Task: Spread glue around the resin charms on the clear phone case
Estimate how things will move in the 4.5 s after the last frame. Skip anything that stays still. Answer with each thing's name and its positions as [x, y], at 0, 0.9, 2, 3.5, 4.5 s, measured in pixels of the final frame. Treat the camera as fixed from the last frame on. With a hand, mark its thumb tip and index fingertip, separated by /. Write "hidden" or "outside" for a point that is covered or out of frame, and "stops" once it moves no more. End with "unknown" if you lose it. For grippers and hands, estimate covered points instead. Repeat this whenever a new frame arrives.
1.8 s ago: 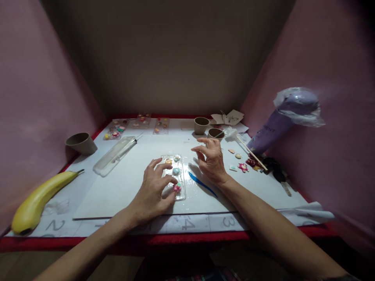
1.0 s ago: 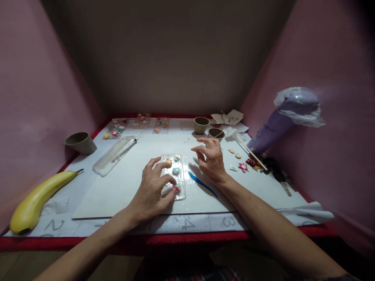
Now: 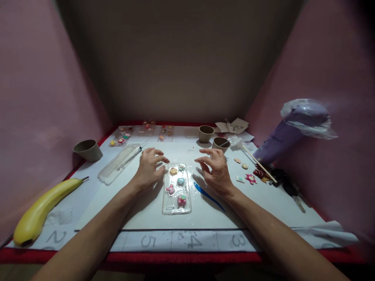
left hand: [163, 166]/[169, 164] [158, 170]/[174, 170] [160, 169]/[175, 171] [160, 161]/[167, 150] [144, 135]/[145, 131]
right hand: [204, 163]/[195, 162] [201, 169]/[191, 168] [200, 167]/[192, 166] [210, 154]/[203, 144] [195, 187]/[177, 142]

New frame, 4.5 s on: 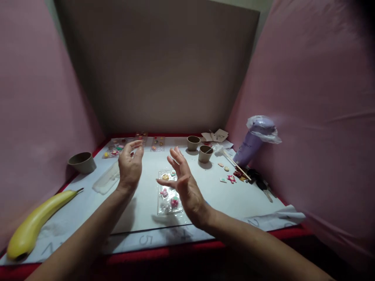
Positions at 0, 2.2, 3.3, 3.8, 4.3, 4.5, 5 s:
blue plastic knife: [197, 195] [197, 195] [197, 195] [197, 195] [197, 195] [196, 195] [187, 171]
left hand: [141, 146]/[142, 142] [136, 156]/[134, 154] [137, 158]/[137, 155] [137, 158]/[136, 156] [139, 146]/[139, 142] [142, 144]/[143, 141] [155, 165]/[158, 164]

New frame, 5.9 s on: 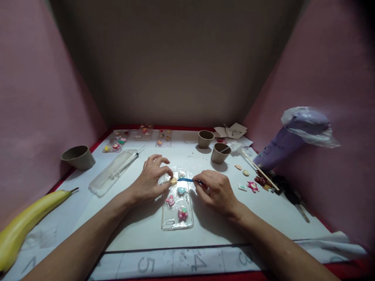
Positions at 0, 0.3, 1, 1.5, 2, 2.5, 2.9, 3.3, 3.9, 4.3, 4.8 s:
left hand: [171, 182]/[172, 179] [170, 182]/[171, 180] [172, 182]/[171, 180] [172, 182]/[171, 180] [172, 182]/[171, 179] [158, 174]/[167, 172] [158, 175]/[167, 173] [159, 176]/[169, 175] [159, 177]/[169, 177] [159, 178]/[169, 178] [158, 179]/[171, 182]

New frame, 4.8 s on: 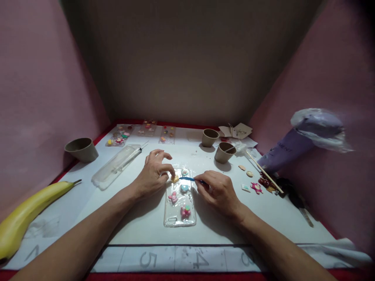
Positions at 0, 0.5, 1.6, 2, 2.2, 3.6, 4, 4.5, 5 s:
blue plastic knife: [195, 180] [195, 178] [200, 170] [203, 175] [206, 173] [204, 191] [200, 194] stops
left hand: [161, 175]/[174, 179] [161, 175]/[174, 181] [163, 165]/[170, 166] [160, 162]/[167, 164] [160, 163]/[167, 164] [161, 166]/[169, 167] [161, 165]/[169, 165] [162, 163]/[168, 162] [163, 163]/[168, 163]
right hand: [200, 182]/[195, 183] [200, 180]/[196, 182] [206, 172]/[202, 169] [209, 175]/[207, 172] [212, 174]/[211, 171] [207, 181]/[203, 178] [202, 185]/[198, 183] stops

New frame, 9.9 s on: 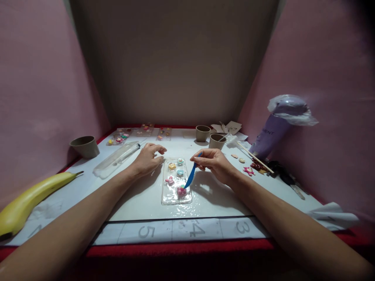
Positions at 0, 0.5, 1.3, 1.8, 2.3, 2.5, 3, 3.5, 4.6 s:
blue plastic knife: [193, 170] [193, 170] [195, 165] [196, 163] stops
right hand: [193, 159]/[192, 161] [193, 160]/[192, 161] [196, 155]/[194, 156] [196, 153]/[195, 155] [198, 152]/[199, 154] stops

